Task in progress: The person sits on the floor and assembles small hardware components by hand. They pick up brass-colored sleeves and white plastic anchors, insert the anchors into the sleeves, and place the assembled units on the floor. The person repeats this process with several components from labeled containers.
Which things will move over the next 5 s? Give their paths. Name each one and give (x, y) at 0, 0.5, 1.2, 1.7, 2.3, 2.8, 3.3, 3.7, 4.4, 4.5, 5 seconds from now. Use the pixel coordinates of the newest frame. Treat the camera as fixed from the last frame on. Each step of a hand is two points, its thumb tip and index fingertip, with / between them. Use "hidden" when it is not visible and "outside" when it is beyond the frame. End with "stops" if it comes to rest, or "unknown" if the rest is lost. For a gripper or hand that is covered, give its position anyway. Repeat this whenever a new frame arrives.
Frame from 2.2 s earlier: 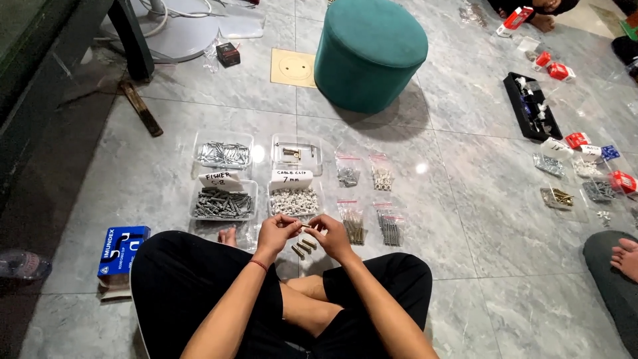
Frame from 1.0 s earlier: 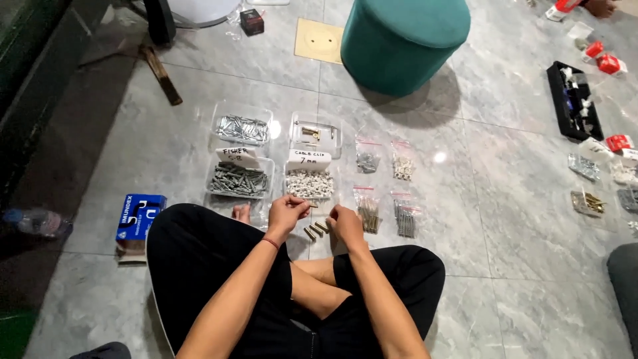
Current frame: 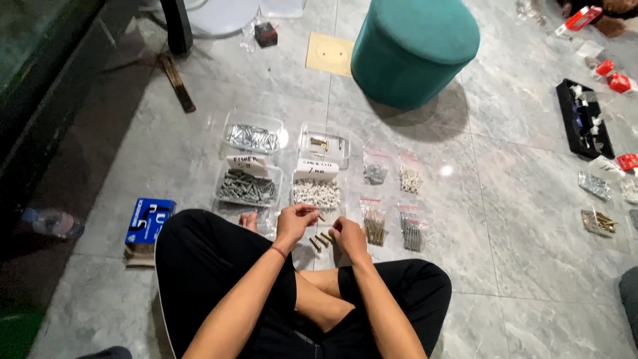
right hand: (331, 232)/(335, 229) (332, 223)/(333, 220) (332, 222)/(333, 217) (322, 225)/(327, 221) (319, 226)/(325, 222) (320, 224)/(327, 220) (322, 223)/(326, 220) (321, 223)/(327, 221) (324, 222)/(326, 223) (321, 225)/(326, 221) (326, 227)/(331, 224)

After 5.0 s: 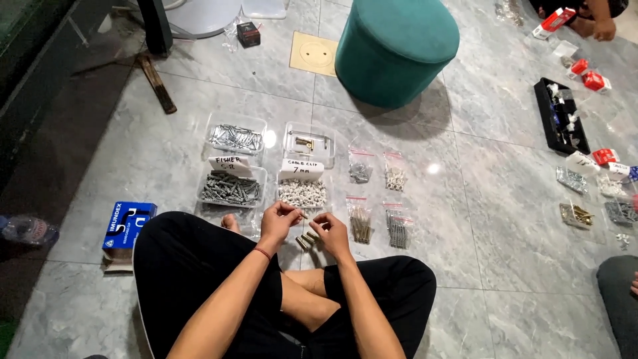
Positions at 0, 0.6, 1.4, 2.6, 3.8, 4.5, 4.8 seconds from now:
brass anchor bolt: (304, 217) (307, 217) (308, 214) (294, 206) (224, 163) (219, 157) (213, 158)
left hand: (298, 211)/(293, 210) (303, 209)/(298, 209) (302, 210)/(296, 210) (291, 200)/(286, 201) (220, 164)/(212, 163) (213, 158)/(209, 157) (204, 157)/(200, 159)
right hand: (310, 225)/(314, 222) (307, 222)/(313, 219) (311, 221)/(315, 217) (316, 230)/(322, 228) (211, 88)/(208, 84) (173, 127)/(172, 128) (169, 127)/(172, 126)

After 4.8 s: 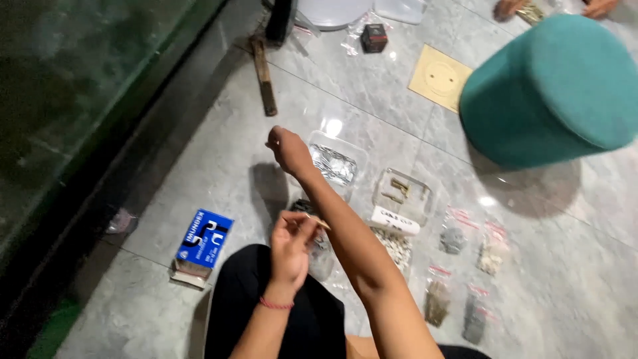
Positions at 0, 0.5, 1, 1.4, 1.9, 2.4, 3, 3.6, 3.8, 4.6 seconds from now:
brass anchor bolt: (320, 222) (408, 298) (410, 310) (405, 303) (400, 300) (403, 300) (406, 305) stops
left hand: (310, 219)/(305, 219) (403, 293)/(395, 289) (401, 301)/(395, 297) (400, 297)/(392, 293) (397, 295)/(388, 291) (397, 294)/(390, 290) (399, 295)/(392, 291) stops
right hand: (269, 145)/(272, 143) (410, 306)/(410, 305) (421, 315)/(422, 312) (434, 312)/(432, 310) (407, 307)/(408, 303) (418, 311)/(422, 306) (414, 317)/(419, 312) (414, 315)/(419, 305) (417, 312)/(419, 303) (417, 311)/(410, 320)

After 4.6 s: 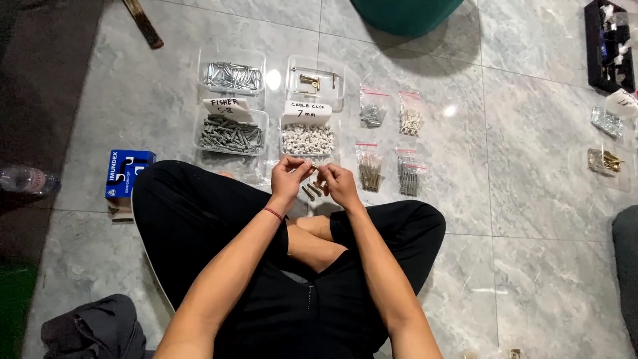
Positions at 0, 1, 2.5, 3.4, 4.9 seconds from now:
brass anchor bolt: (315, 169) (314, 168) (343, 165) (339, 168) (319, 175)
small clear zip bag: hidden hidden (288, 198) (297, 165) (305, 177)
left hand: (308, 162)/(302, 162) (312, 166)/(307, 164) (279, 176)/(278, 174) (298, 168)/(293, 163) (316, 185)/(318, 169)
right hand: (321, 167)/(318, 177) (317, 169)/(319, 182) (335, 166)/(338, 156) (341, 168)/(345, 159) (320, 176)/(326, 178)

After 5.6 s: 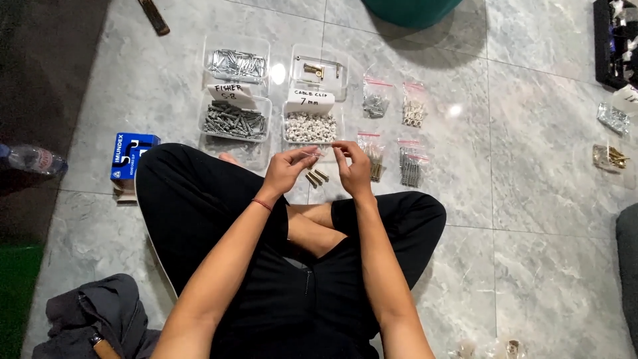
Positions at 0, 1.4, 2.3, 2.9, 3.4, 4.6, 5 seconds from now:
brass sleeve anchor: (316, 177) (316, 177) (316, 177) (316, 161) hidden hidden hidden
brass sleeve anchor: (322, 175) (317, 157) hidden hidden hidden hidden hidden
right hand: (335, 147)/(331, 145) (316, 157)/(318, 150) (317, 181)/(318, 173) (319, 158)/(319, 151) (309, 158)/(307, 158) (304, 160)/(302, 154) (310, 157)/(304, 153)

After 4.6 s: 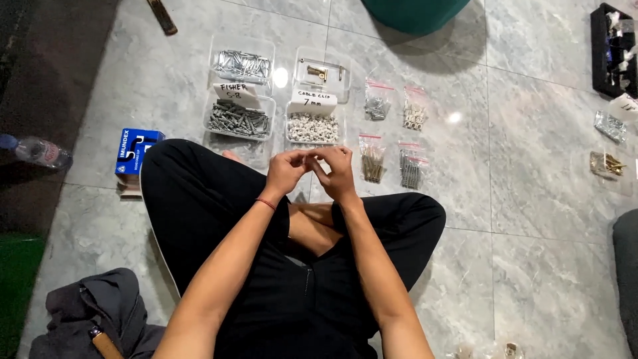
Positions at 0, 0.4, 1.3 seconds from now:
right hand: (307, 159)/(305, 153) (313, 156)/(307, 152) (322, 160)/(322, 160)

